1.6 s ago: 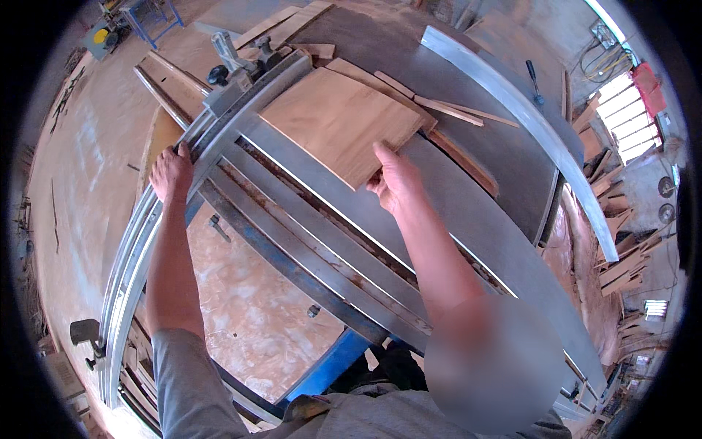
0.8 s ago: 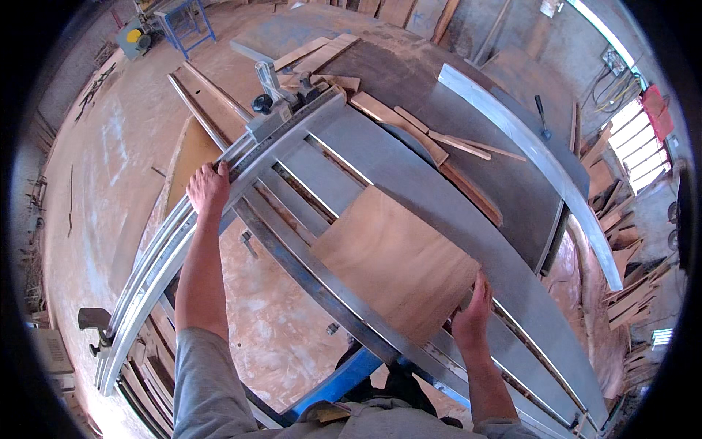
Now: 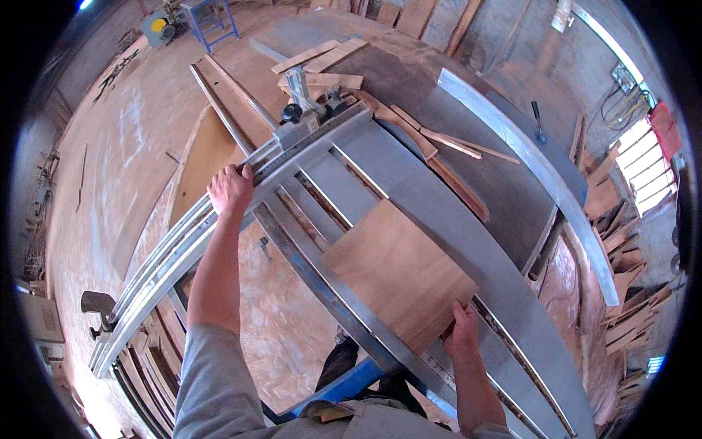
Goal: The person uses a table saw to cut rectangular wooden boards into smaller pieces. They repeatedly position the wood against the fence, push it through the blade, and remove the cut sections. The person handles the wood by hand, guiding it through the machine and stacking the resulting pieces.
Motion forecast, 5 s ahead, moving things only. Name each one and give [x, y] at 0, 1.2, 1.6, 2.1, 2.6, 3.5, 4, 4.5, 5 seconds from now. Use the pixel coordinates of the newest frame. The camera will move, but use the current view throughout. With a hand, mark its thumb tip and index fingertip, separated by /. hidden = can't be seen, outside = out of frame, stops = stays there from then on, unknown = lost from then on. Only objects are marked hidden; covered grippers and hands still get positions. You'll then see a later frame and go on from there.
rectangular wooden board: [398, 272] [403, 280] [402, 277] [404, 274] [411, 283] [445, 202] [420, 182] [424, 181] [416, 181]
metal sliding saw table with crosscut fence: [373, 244] [379, 238] [379, 238] [385, 255] [380, 260] [380, 267] [370, 271] [366, 273] [358, 275]
metal flip stop: [298, 87] [302, 93] [323, 92] [348, 129] stops
left hand: [248, 167]/[235, 170] [302, 66]/[296, 69] [353, 137]/[351, 135] [231, 174]/[224, 182] [228, 180]/[222, 183] [256, 169]/[244, 169] [252, 169]/[237, 169] [249, 169]/[235, 169] [246, 168]/[233, 168]
right hand: [455, 302]/[452, 294] [463, 309]/[455, 304] [461, 306]/[452, 303] [454, 308]/[450, 302] [459, 315]/[455, 307] [485, 240]/[483, 235] [459, 203]/[451, 204] [456, 205]/[466, 230] [452, 173]/[456, 171]

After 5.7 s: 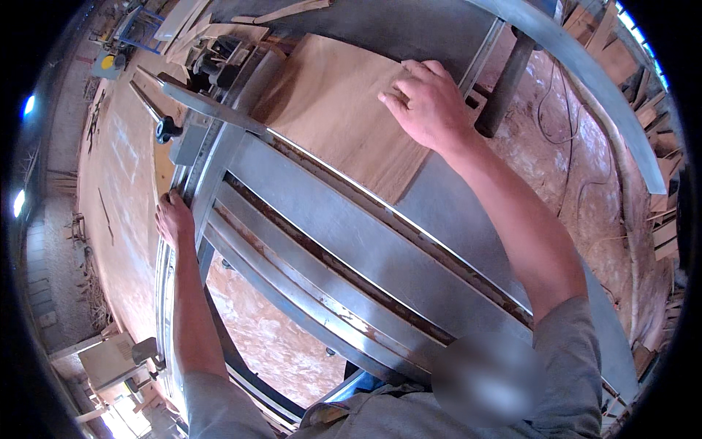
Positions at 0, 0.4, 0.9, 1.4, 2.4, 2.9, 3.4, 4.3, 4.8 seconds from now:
rectangular wooden board: [346, 113] [347, 113] [360, 106] [360, 104] [353, 102] [353, 101] [353, 102] [343, 106] [338, 100]
metal sliding saw table with crosscut fence: [335, 236] [331, 241] [331, 243] [338, 246] [344, 237] [344, 235] [345, 233] [354, 225] [354, 224]
right hand: [385, 94]/[402, 86] [380, 99]/[401, 84] [337, 175]/[350, 160] [331, 175]/[341, 162] [324, 179]/[335, 168] [325, 177]/[334, 167] [325, 175]/[332, 164] [328, 171]/[338, 165] [327, 173]/[339, 169]

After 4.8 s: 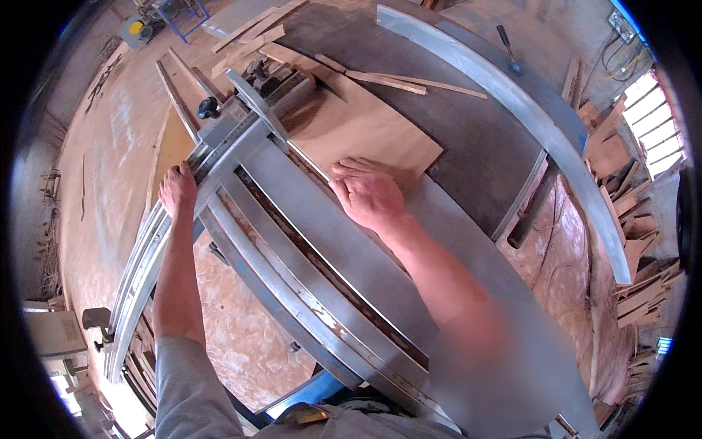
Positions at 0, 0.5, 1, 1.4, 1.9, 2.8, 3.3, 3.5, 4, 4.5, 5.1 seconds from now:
rectangular wooden board: [356, 132] [358, 136] [360, 138] [354, 144] [355, 145] [348, 144] [339, 139] [339, 141] [349, 142] [348, 146] [339, 161]
metal flip stop: [258, 104] [258, 104] [258, 104] [258, 104] [258, 104] [258, 104] [220, 68] [222, 74] stops
left hand: [185, 162]/[178, 170] [183, 161]/[179, 170] [184, 160]/[178, 169] [182, 160]/[177, 169] [183, 159]/[177, 166] [281, 151]/[262, 145] [174, 56]/[191, 61] [266, 128]/[269, 121] [288, 135]/[286, 127] [292, 130]/[287, 128] [287, 139]/[281, 134]
right hand: [333, 183]/[342, 185] [334, 181]/[342, 183] [334, 180]/[339, 179] [333, 178]/[338, 177] [334, 175]/[339, 174] [336, 175]/[338, 166] [336, 181]/[340, 177] [337, 182]/[341, 179] [336, 186]/[342, 181] [346, 224]/[372, 207] [357, 204]/[355, 202]

